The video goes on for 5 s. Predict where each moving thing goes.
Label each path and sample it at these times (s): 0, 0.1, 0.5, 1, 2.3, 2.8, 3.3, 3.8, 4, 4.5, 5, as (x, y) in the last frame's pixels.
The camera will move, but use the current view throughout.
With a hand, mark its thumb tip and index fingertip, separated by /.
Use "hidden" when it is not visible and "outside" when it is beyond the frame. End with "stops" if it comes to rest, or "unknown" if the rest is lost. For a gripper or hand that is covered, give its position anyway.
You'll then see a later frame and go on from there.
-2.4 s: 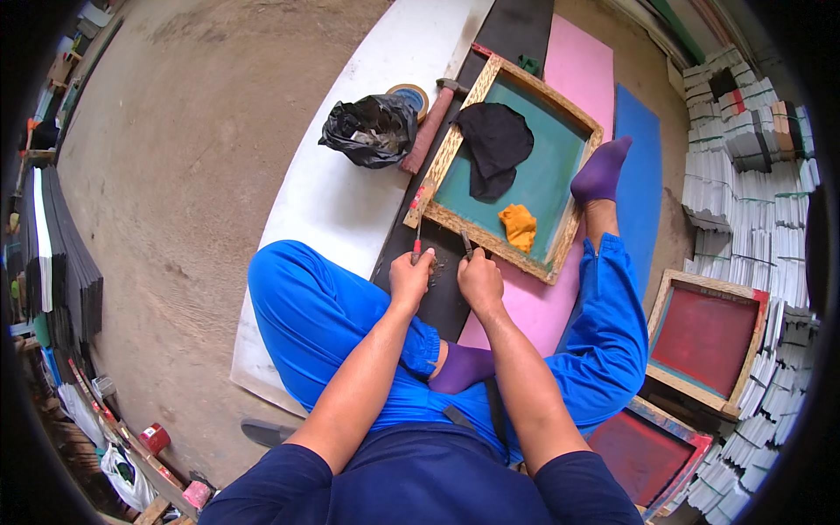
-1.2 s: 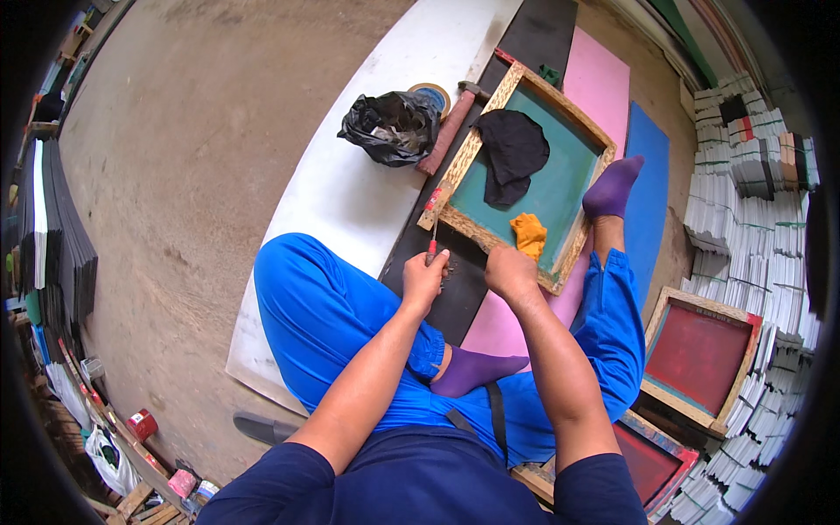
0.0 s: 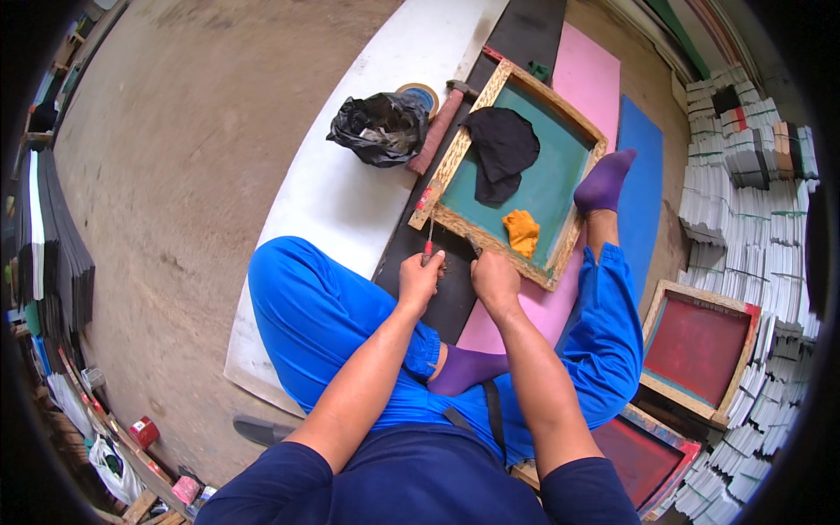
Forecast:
dark metal pliers: (478, 252) (476, 251) (461, 269) (450, 283) (471, 250) (457, 275) (454, 280) (481, 247) (478, 244) (473, 246) (451, 276)
left hand: (442, 252)/(442, 267) (441, 252)/(440, 267) (442, 251)/(443, 265) (433, 257)/(431, 263) (438, 253)/(433, 270) (440, 253)/(438, 267) (433, 257)/(428, 268) (436, 261)/(426, 274) (441, 260)/(430, 275) (445, 258)/(436, 272) (439, 254)/(437, 262)
right hand: (480, 261)/(487, 263) (475, 262)/(486, 263) (459, 284)/(468, 280) (447, 296)/(447, 296) (468, 257)/(478, 264) (452, 286)/(461, 288) (450, 293)/(453, 297) (475, 259)/(488, 263) (472, 258)/(486, 261) (470, 257)/(479, 262) (447, 288)/(456, 287)

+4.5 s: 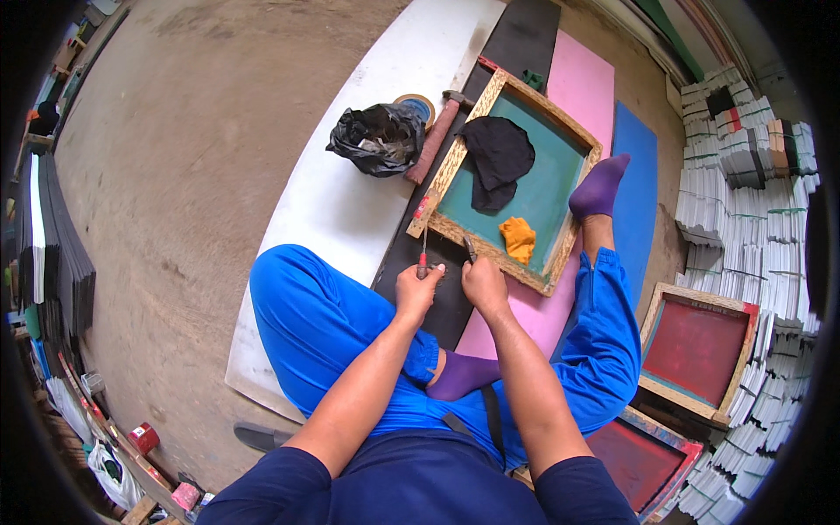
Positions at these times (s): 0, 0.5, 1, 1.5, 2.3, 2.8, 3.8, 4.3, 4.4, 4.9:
dark metal pliers: (471, 253) (450, 283) (442, 291) (469, 252) (466, 253) (466, 252) (444, 290) (444, 289) (456, 279) (472, 254)
left hand: (444, 265)/(435, 279) (438, 261)/(436, 269) (427, 263)/(421, 277) stops
right hand: (469, 264)/(477, 268) (446, 295)/(455, 294) (439, 304)/(441, 303) (462, 259)/(467, 269) (461, 261)/(470, 268) (459, 259)/(466, 266) (440, 307)/(440, 305) (442, 303)/(441, 301) (451, 294)/(448, 291) (470, 259)/(465, 264)

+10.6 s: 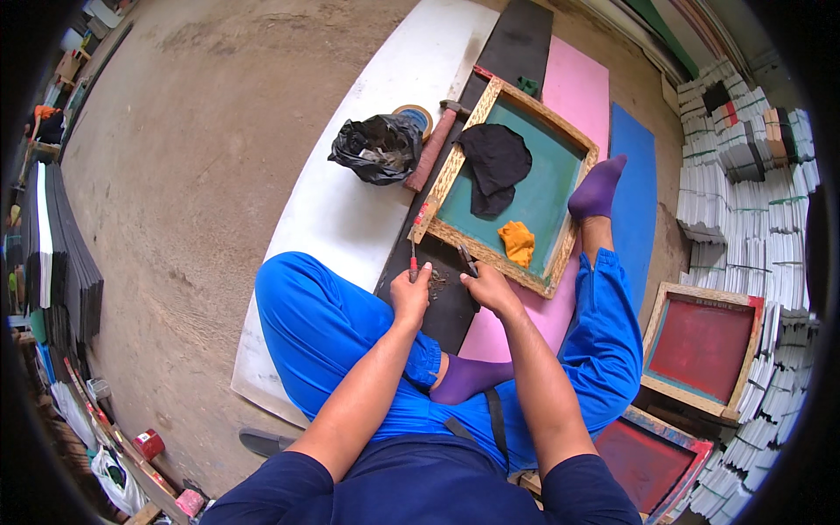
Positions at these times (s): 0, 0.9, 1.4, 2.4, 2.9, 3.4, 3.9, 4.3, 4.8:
dark metal pliers: (470, 265) (464, 260) (468, 262) (462, 272) (465, 257) (464, 258) (469, 262) (446, 290) (461, 263)
right hand: (463, 275)/(471, 276) (462, 270)/(474, 274) (462, 270)/(472, 272) (454, 286)/(457, 288) (459, 267)/(468, 276) (459, 267)/(472, 272) (460, 272)/(468, 274) (443, 302)/(451, 300) (452, 270)/(456, 275)

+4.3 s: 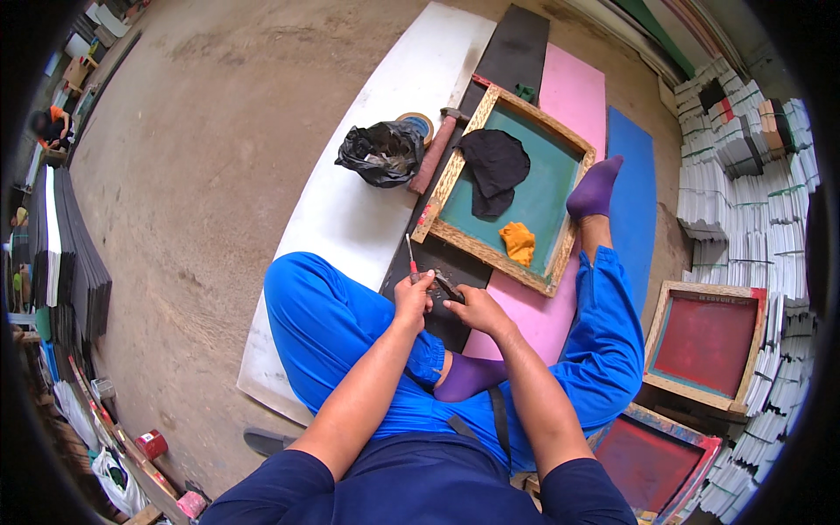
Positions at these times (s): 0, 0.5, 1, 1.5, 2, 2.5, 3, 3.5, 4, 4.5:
dark metal pliers: (450, 290) (464, 264) (467, 258) (464, 261) (450, 297) (471, 267) (468, 258) (465, 258) (451, 279) (452, 295)
right hand: (448, 302)/(455, 301) (456, 271)/(459, 276) (460, 263)/(471, 274) (459, 267)/(469, 271) (450, 311)/(457, 310) (463, 275)/(467, 282) (463, 264)/(471, 277) (460, 265)/(469, 274) (447, 291)/(456, 286) (448, 307)/(454, 308)

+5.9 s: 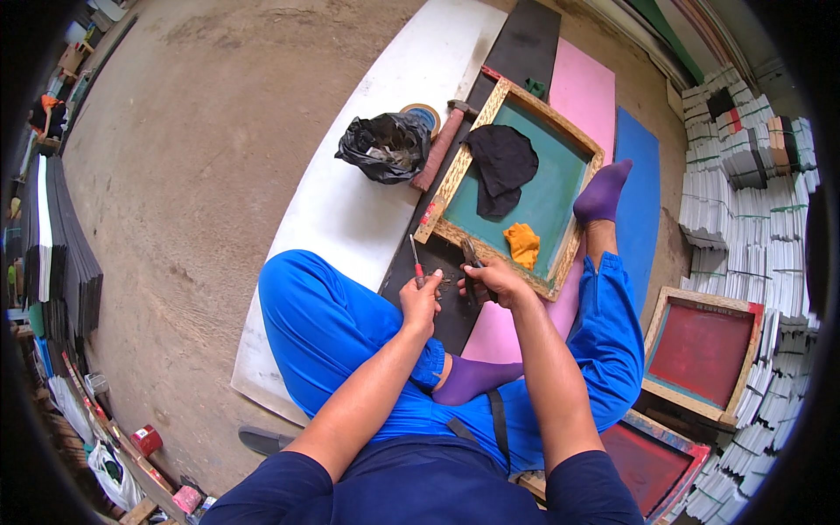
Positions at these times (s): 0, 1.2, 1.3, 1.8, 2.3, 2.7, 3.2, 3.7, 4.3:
dark metal pliers: (471, 260) (464, 259) (462, 266) (451, 296) (473, 260) (476, 256) (470, 259) (449, 294) (453, 294)
right hand: (467, 266)/(463, 268) (458, 266)/(464, 270) (453, 276)/(458, 277) (448, 310)/(455, 310) (467, 265)/(468, 269) (468, 262)/(472, 273) (461, 267)/(465, 276) (445, 310)/(447, 310) (454, 305)/(454, 311)

